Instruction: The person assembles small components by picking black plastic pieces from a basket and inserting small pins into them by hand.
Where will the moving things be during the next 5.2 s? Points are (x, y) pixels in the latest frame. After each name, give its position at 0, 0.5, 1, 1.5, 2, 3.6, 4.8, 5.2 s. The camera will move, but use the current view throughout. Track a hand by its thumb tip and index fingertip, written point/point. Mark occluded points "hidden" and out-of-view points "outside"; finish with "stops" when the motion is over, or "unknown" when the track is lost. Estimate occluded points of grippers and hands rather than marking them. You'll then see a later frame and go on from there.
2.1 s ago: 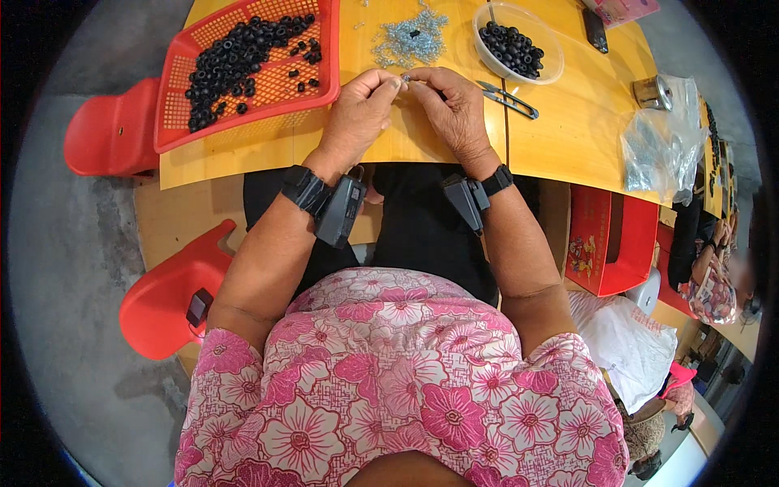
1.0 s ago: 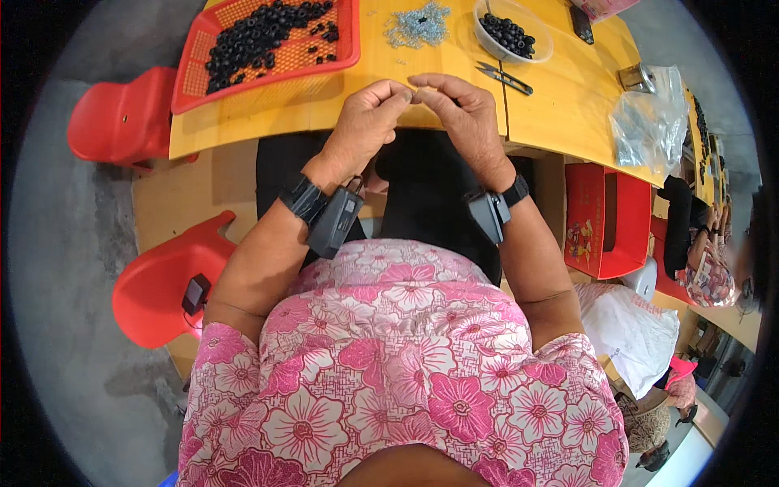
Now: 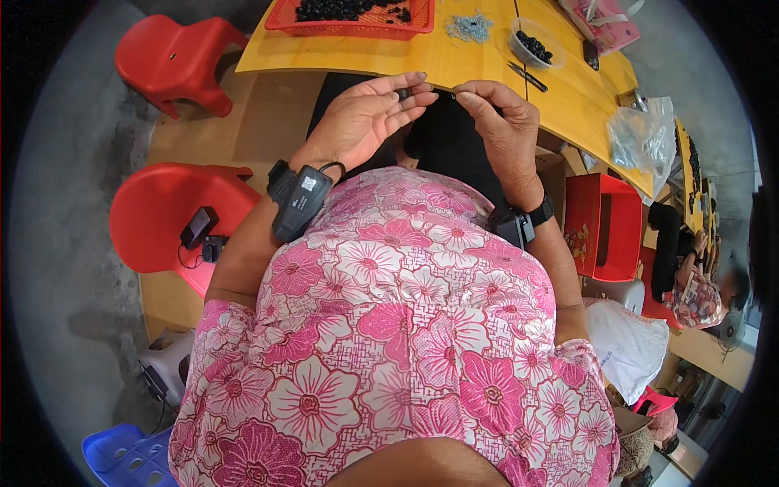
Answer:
black plastic ring housing: (403, 94) (410, 93) (411, 93) (426, 104) (428, 110) (426, 117) stops
small silver metal pin: (454, 95) (461, 95) (453, 98) (437, 105) hidden hidden hidden hidden
left hand: (398, 97)/(420, 80) (407, 104)/(419, 80) (404, 101)/(418, 80) (414, 107)/(422, 94) (417, 114)/(423, 104) (410, 120)/(414, 108) (409, 118)/(419, 108) (409, 120)/(421, 110)
right hand: (464, 99)/(460, 95) (470, 100)/(466, 96) (462, 102)/(457, 98) (448, 109)/(443, 101) (438, 114)/(438, 105) (474, 113)/(454, 102) (453, 120)/(441, 105) (465, 115)/(450, 104)

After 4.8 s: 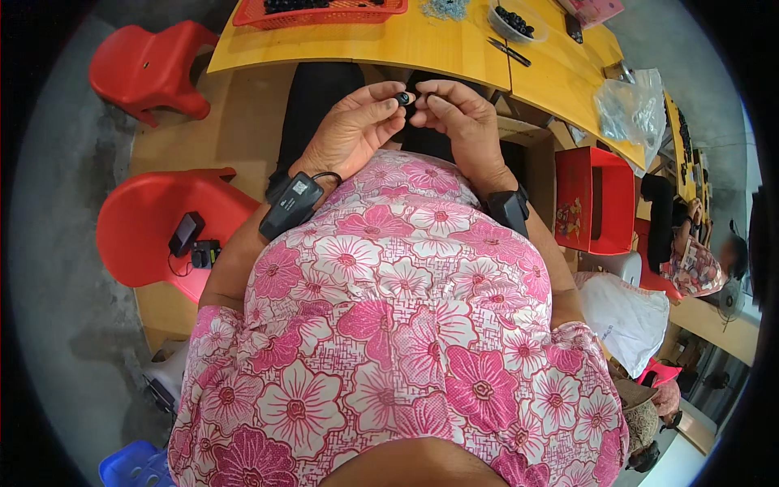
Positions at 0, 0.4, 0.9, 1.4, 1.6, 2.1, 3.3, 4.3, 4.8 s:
small black plastic insert: (427, 97) (434, 96) (424, 98) (423, 99) (422, 101) (419, 101) (416, 105) stops
right hand: (433, 101)/(420, 86) (445, 94)/(428, 85) (435, 99)/(422, 88) (432, 104)/(426, 90) (430, 107)/(425, 92) (429, 108)/(425, 92) (426, 110)/(422, 97) stops

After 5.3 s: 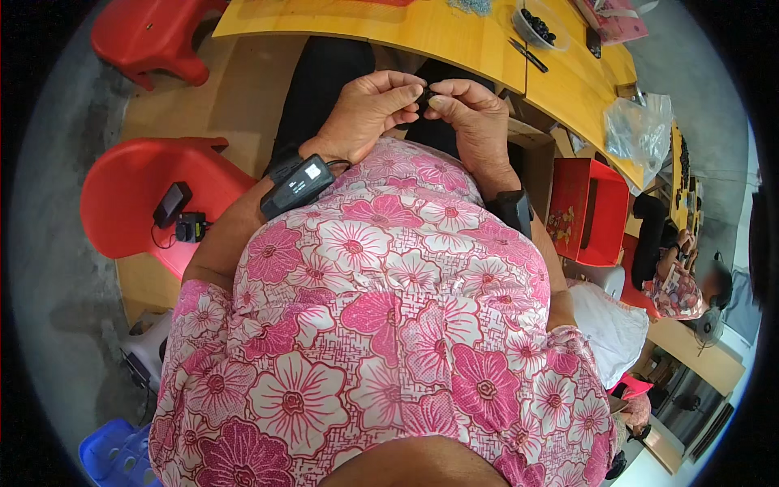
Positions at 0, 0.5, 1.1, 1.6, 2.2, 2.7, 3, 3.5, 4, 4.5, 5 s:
left hand: (410, 89)/(419, 85) (411, 94)/(421, 86) (414, 92)/(423, 80) (421, 93)/(430, 78) (424, 100)/(434, 74) (422, 100)/(430, 66) (421, 100)/(428, 66) (418, 97)/(425, 67) (417, 99)/(429, 76) (426, 103)/(432, 72) (438, 113)/(441, 82)
right hand: (437, 99)/(433, 89) (437, 102)/(433, 92) (446, 93)/(437, 81) (446, 92)/(423, 74) (446, 90)/(425, 75) (446, 93)/(434, 90) (443, 90)/(430, 89) (441, 86)/(415, 99) (442, 88)/(421, 103) (428, 101)/(419, 89) (428, 103)/(421, 81)

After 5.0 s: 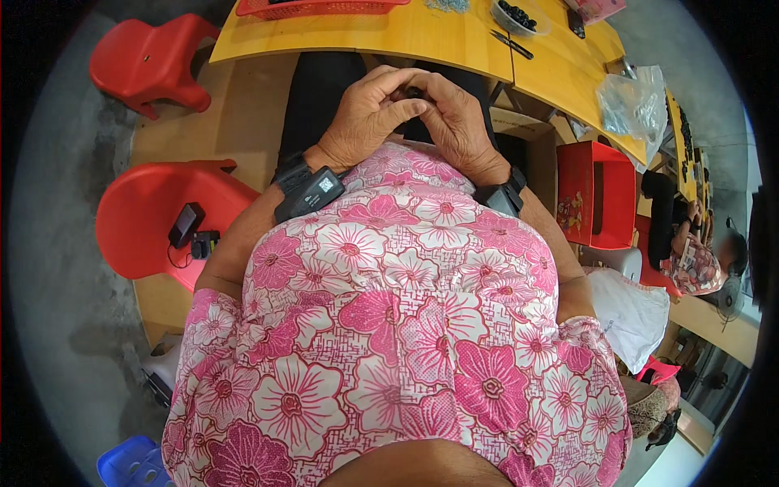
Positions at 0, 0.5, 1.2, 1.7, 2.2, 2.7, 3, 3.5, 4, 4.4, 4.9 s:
left hand: (427, 108)/(427, 78) (423, 100)/(423, 75) (411, 90)/(419, 73) (412, 91)/(416, 79) (409, 90)/(413, 80) (413, 93)/(421, 94) (412, 91)/(419, 94) (388, 95)/(399, 89) (382, 86)/(394, 77) stops
right hand: (417, 99)/(408, 80) (416, 95)/(407, 85) (439, 75)/(423, 92) (436, 78)/(418, 90) (432, 79)/(414, 94) (409, 98)/(398, 101) (407, 98)/(396, 103) (513, 8)/(513, 13) outside outside outside

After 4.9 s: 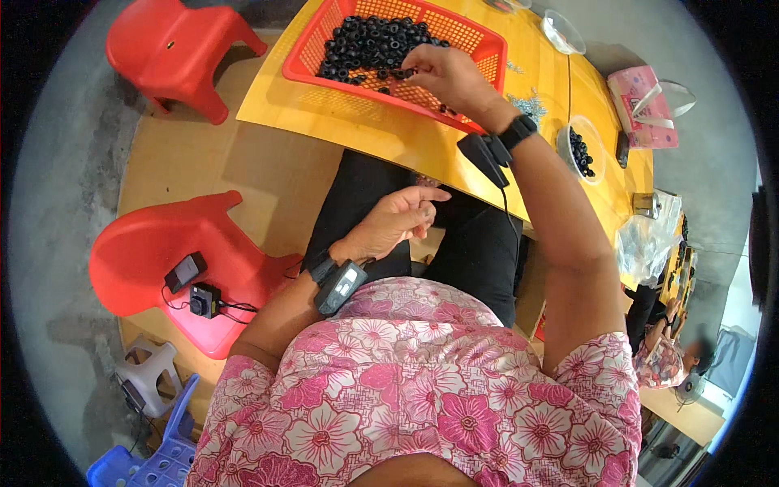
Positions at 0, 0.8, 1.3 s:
black plastic ring housing: (409, 73) (469, 212) (484, 227)
left hand: (433, 212)/(446, 200) (447, 206)/(456, 204) (474, 229)/(486, 215)
right hand: (412, 84)/(407, 71) (472, 222)/(467, 203) (487, 243)/(496, 227)

